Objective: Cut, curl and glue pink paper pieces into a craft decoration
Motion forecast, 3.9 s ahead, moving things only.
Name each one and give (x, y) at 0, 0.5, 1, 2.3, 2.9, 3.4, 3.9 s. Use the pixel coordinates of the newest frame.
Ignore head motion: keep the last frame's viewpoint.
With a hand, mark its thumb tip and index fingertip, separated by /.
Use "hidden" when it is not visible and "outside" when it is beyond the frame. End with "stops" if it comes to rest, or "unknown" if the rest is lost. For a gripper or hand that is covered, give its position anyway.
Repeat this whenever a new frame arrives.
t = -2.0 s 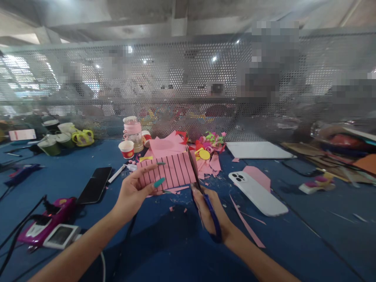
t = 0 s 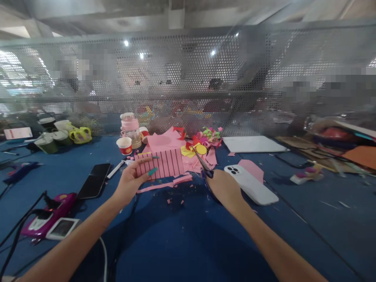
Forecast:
striped pink paper: (160, 164) (154, 170) (157, 179) (152, 182) (152, 182) (159, 185) (158, 182)
blue-handled scissors: (206, 169) (208, 174) (217, 184) stops
short pink paper strip: (183, 179) (183, 179) (180, 180) (162, 191) (164, 190) (187, 174) hidden
left hand: (153, 171)/(153, 158) (152, 173)/(150, 164) (152, 176)/(150, 162) (164, 180)/(164, 178) (160, 178)/(163, 181) (158, 193)/(167, 178) (160, 194)/(172, 180)
right hand: (203, 172)/(208, 182) (208, 178)/(216, 178) (188, 181)/(180, 172) (168, 197)/(164, 194) (170, 194)/(167, 192) (192, 176)/(190, 174) (185, 174)/(181, 167)

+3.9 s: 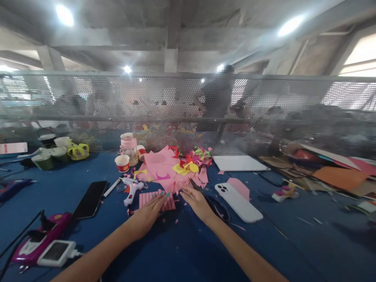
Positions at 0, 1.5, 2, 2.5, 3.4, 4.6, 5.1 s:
striped pink paper: (156, 201) (178, 191) (182, 185) (177, 187) (184, 181) stops
large pink paper sheet: (160, 163) (160, 163) (163, 163) (166, 163) (169, 166) stops
left hand: (157, 213)/(169, 199) (173, 187)/(171, 194) unknown
right hand: (181, 193)/(177, 186) (181, 195)/(189, 182) (182, 193)/(192, 178) (183, 177)/(183, 170) (160, 183)/(166, 174) (161, 184)/(165, 174) unknown

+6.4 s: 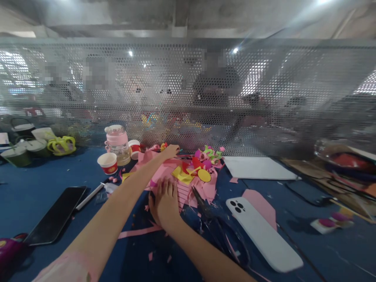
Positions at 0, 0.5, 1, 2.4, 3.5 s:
left hand: (180, 154)/(180, 150) (189, 155)/(189, 150) unknown

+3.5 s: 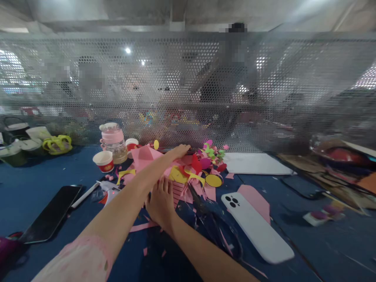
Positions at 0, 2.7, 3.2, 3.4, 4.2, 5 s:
striped pink paper: (177, 191) (178, 202) (180, 204) (173, 205) (152, 230) (152, 230)
plain pink paper cutout: (256, 201) (256, 201) (256, 201) (256, 201) hidden (145, 232)
large pink paper sheet: (147, 159) (161, 156) (167, 153) (164, 155) (158, 158) (158, 158)
left hand: (189, 155)/(189, 151) (168, 172)/(171, 168) (173, 185)/(168, 168) (165, 187)/(171, 168) (162, 182)/(165, 186) (132, 204)/(143, 205)
right hand: (147, 193)/(156, 179) (200, 207)/(194, 219) (203, 202)/(198, 214) (200, 202)/(195, 213) unknown

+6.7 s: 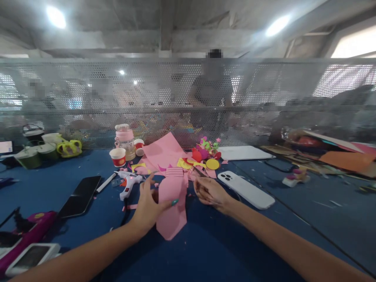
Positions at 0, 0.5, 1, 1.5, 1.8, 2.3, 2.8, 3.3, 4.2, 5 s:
plain pink paper cutout: (172, 207) (176, 207) (176, 205) (176, 208) (176, 206) (173, 190) (175, 187) (181, 194) (185, 197) (184, 187)
thin curling stick: (198, 175) (198, 192) (199, 193) (199, 173) (197, 172) (198, 169) (201, 191) hidden hidden (207, 209)
left hand: (173, 199)/(155, 174) (176, 198)/(175, 181) (170, 186)/(153, 166) (171, 187)/(163, 175) (170, 187)/(163, 176) (176, 199)/(156, 172) (165, 186)/(155, 168) (175, 202)/(166, 189) (179, 207)/(172, 194) (172, 198)/(170, 186)
right hand: (195, 173)/(197, 188) (184, 197)/(189, 192) (184, 199)/(191, 196) (205, 167)/(201, 182) (204, 172)/(197, 174) (199, 175)/(195, 180) (184, 191)/(183, 193) (187, 190)/(183, 186) (188, 192)/(184, 189) (184, 202)/(181, 196)

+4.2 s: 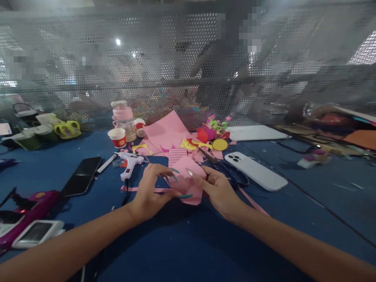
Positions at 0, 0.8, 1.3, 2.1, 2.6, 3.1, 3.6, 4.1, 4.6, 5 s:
plain pink paper cutout: (187, 179) (187, 168) (188, 170) (181, 171) (182, 180) stops
thin curling stick: hidden (212, 191) (212, 191) (209, 159) (195, 182) (192, 185) stops
left hand: (181, 189)/(173, 176) (173, 180)/(170, 167) (175, 182)/(172, 167) (178, 178)/(172, 168) (177, 180)/(172, 171) (177, 179)/(173, 172) (177, 178)/(173, 171) (178, 179)/(173, 172) (180, 183)/(175, 176) (180, 179)/(174, 170)
right hand: (192, 173)/(187, 170) (187, 183)/(183, 177) (188, 183)/(191, 185) (244, 152)/(214, 156) (226, 178)/(207, 195) (216, 181)/(204, 200) (218, 185)/(205, 202) (210, 182)/(202, 203) (201, 188)/(192, 204) (216, 184)/(203, 202)

